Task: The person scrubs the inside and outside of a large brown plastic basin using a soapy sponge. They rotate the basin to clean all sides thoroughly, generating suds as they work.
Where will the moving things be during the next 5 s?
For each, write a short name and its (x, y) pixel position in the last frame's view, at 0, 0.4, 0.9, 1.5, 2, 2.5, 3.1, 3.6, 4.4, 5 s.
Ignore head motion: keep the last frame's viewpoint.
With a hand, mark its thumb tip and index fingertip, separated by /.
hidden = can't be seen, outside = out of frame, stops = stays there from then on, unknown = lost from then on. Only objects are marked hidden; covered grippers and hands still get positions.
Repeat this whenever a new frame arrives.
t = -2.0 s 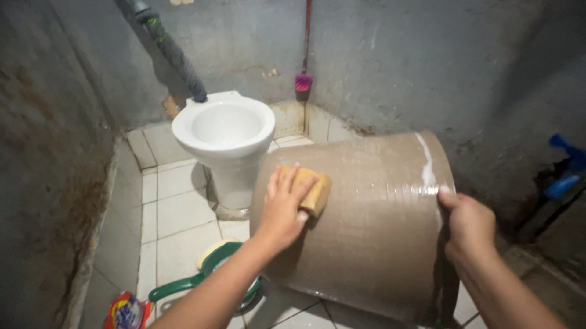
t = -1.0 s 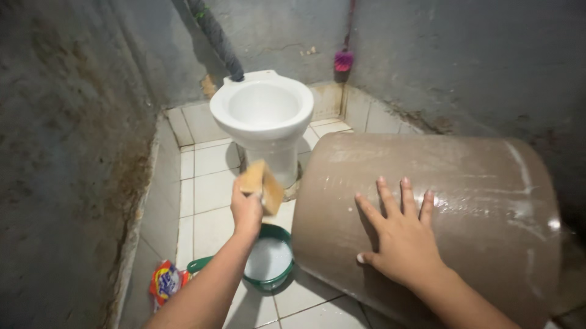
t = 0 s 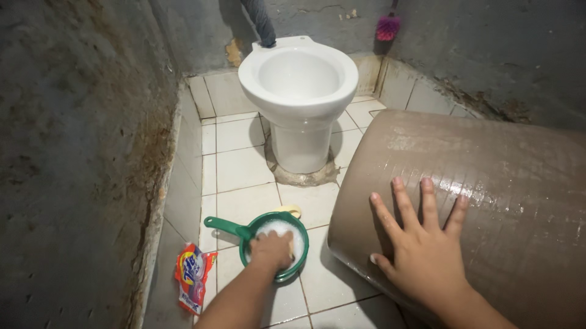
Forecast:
large brown plastic basin: (467, 219) (467, 219) (495, 229) (479, 232) (441, 218) (448, 222) (452, 224) (453, 216) (460, 220) (466, 218)
yellow sponge: (286, 247) (273, 245) (332, 149) (471, 183) (497, 201) (424, 172) (397, 155) (548, 240) (491, 215) (492, 212)
left hand: (288, 251)/(289, 235) (277, 232)/(277, 227) (342, 136)/(333, 122) (460, 205)/(477, 183) (491, 218)/(494, 210) (423, 191)/(428, 179) (409, 176)/(403, 155) (530, 264)/(553, 234) (484, 239)/(493, 221) (479, 234)/(496, 212)
right hand: (374, 256)/(376, 196) (378, 253)/(368, 205) (448, 224)/(468, 175) (539, 210)/outside (519, 219)/(581, 193) (535, 219)/(580, 193) (575, 231)/(511, 232) outside/(521, 218) outside/(496, 224) outside/(513, 213)

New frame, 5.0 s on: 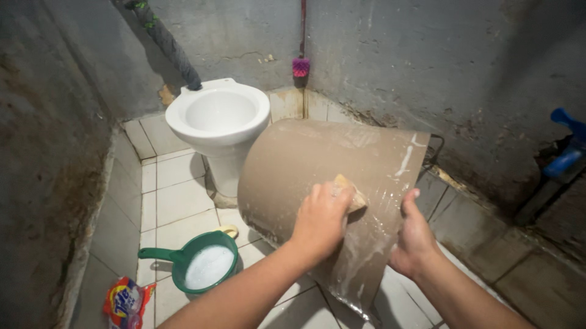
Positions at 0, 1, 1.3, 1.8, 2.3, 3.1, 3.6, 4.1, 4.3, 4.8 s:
yellow sponge: (349, 194) (308, 189) (323, 172) (354, 186) (297, 174) (356, 193) (346, 189) (359, 213) (315, 191) (375, 223)
left hand: (343, 212)/(351, 193) (310, 208)/(310, 183) (325, 190)/(324, 157) (348, 200)/(351, 190) (300, 188)/(298, 168) (346, 208)/(350, 193) (342, 211)/(343, 189) (354, 238)/(353, 213) (320, 212)/(316, 191) (368, 242)/(372, 220)
right hand: (415, 186)/(370, 192) (340, 261)/(338, 261) (346, 219)/(336, 215) (410, 184)/(371, 187) (371, 213)/(360, 215) (400, 189)/(356, 205) (404, 183)/(362, 196) (410, 184)/(368, 198) (408, 177)/(367, 191) (411, 180)/(374, 194)

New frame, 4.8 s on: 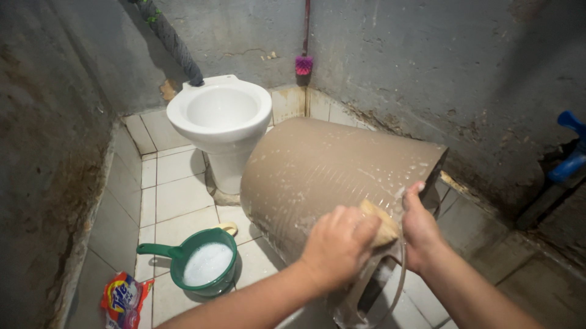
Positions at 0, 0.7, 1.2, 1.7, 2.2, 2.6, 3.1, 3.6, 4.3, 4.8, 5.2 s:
large brown plastic basin: (337, 199) (337, 201) (325, 208) (322, 203) (324, 205) (323, 202) (325, 200) (327, 199) (338, 212) (348, 211) (351, 209)
yellow sponge: (379, 224) (323, 169) (382, 182) (375, 156) (310, 170) (298, 177) (348, 221) (283, 183) (377, 173) (272, 160) (239, 180)
left hand: (371, 244)/(376, 221) (327, 186)/(322, 163) (378, 211)/(386, 178) (371, 177)/(379, 154) (306, 180)/(313, 171) (300, 194)/(299, 171) (330, 236)/(346, 223) (284, 199)/(280, 177) (381, 203)/(394, 174) (282, 175)/(279, 155) (252, 186)/(243, 171)
right hand: (416, 181)/(378, 195) (357, 259)/(341, 232) (427, 194)/(420, 189) (408, 204)/(396, 202) (436, 186)/(385, 191) (411, 187)/(391, 189) (427, 180)/(385, 187) (365, 233)/(358, 244) (409, 180)/(392, 189) (409, 187)/(407, 187) (412, 188)/(408, 192)

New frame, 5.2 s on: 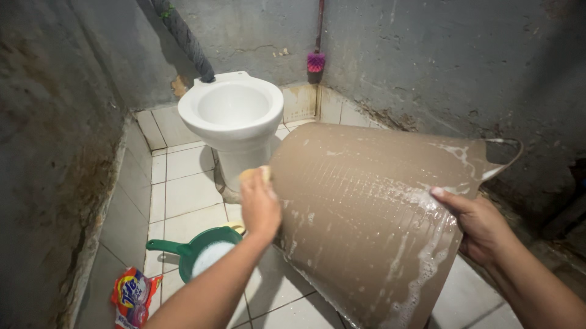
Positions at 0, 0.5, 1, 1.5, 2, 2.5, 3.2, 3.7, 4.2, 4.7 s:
large brown plastic basin: (371, 212) (368, 209) (365, 206) (365, 198) (368, 205) (367, 199) (365, 209) (361, 210) stops
yellow sponge: (255, 178) (359, 175) (325, 169) (428, 226) (309, 180) (354, 186) (427, 208) (387, 192) (321, 179) (360, 205)
left hand: (269, 185)/(259, 169) (360, 201)/(369, 173) (328, 188)/(331, 161) (428, 245)/(435, 219) (315, 194)/(310, 172) (366, 207)/(359, 178) (415, 235)/(436, 206) (373, 208)/(384, 187) (316, 195)/(320, 175) (344, 220)/(355, 204)
right hand: (437, 192)/(432, 196) (427, 211)/(419, 214) (438, 198)/(401, 200) (450, 194)/(399, 203) (432, 199)/(401, 203) (388, 276)/(383, 271) (448, 193)/(435, 191) (437, 199)/(415, 206) (433, 199)/(415, 203) (437, 195)/(417, 200)

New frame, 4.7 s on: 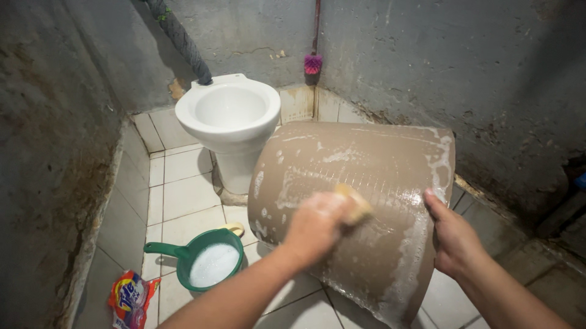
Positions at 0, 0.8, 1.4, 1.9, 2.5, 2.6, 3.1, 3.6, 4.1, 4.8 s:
large brown plastic basin: (353, 210) (358, 211) (346, 215) (340, 211) (345, 210) (345, 209) (342, 206) stops
yellow sponge: (353, 205) (258, 192) (314, 169) (337, 171) (357, 183) (353, 184) (411, 246) (341, 182) (394, 216) (303, 177)
left hand: (337, 219)/(347, 204) (266, 195)/(247, 185) (313, 190)/(313, 161) (341, 189)/(338, 164) (365, 192)/(361, 176) (358, 198)/(353, 175) (407, 261)/(408, 235) (347, 193)/(339, 174) (393, 237)/(393, 208) (310, 186)/(298, 166)
right hand: (428, 193)/(409, 199) (396, 279)/(389, 265) (421, 191)/(408, 198) (416, 196)/(388, 204) (430, 190)/(390, 195) (429, 189)/(387, 191) (431, 191)/(393, 196) (428, 190)/(386, 195) (432, 186)/(389, 196) (377, 263)/(365, 257)

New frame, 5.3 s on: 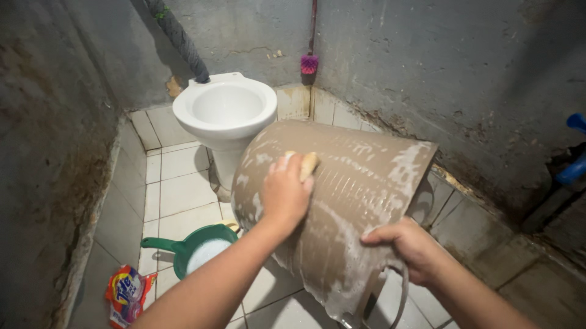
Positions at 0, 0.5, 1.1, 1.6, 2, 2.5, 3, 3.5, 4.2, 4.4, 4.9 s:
large brown plastic basin: (331, 206) (351, 208) (352, 209) (352, 207) (354, 206) (352, 202) (349, 199) (348, 197) (342, 204) (343, 203) (348, 206)
yellow sponge: (304, 164) (389, 198) (286, 167) (373, 206) (335, 188) (294, 171) (290, 168) (392, 200) (386, 175) (384, 182) (289, 166)
left hand: (310, 178)/(301, 160) (385, 220)/(388, 192) (292, 179)/(285, 159) (362, 217)/(369, 200) (328, 198)/(334, 181) (295, 183)/(291, 162) (294, 175)/(288, 159) (382, 215)/(389, 191) (384, 194)/(384, 172) (377, 201)/(383, 175) (293, 174)/(285, 157)
right hand: (368, 238)/(359, 232) (411, 216)/(399, 212) (409, 217)/(403, 215) (410, 211)/(405, 200) (411, 207)/(427, 176) (432, 211)/(409, 194) (408, 265)/(374, 224) (445, 209)/(426, 200) (412, 200)/(398, 198) (426, 195)/(417, 189) (433, 192)/(418, 189)

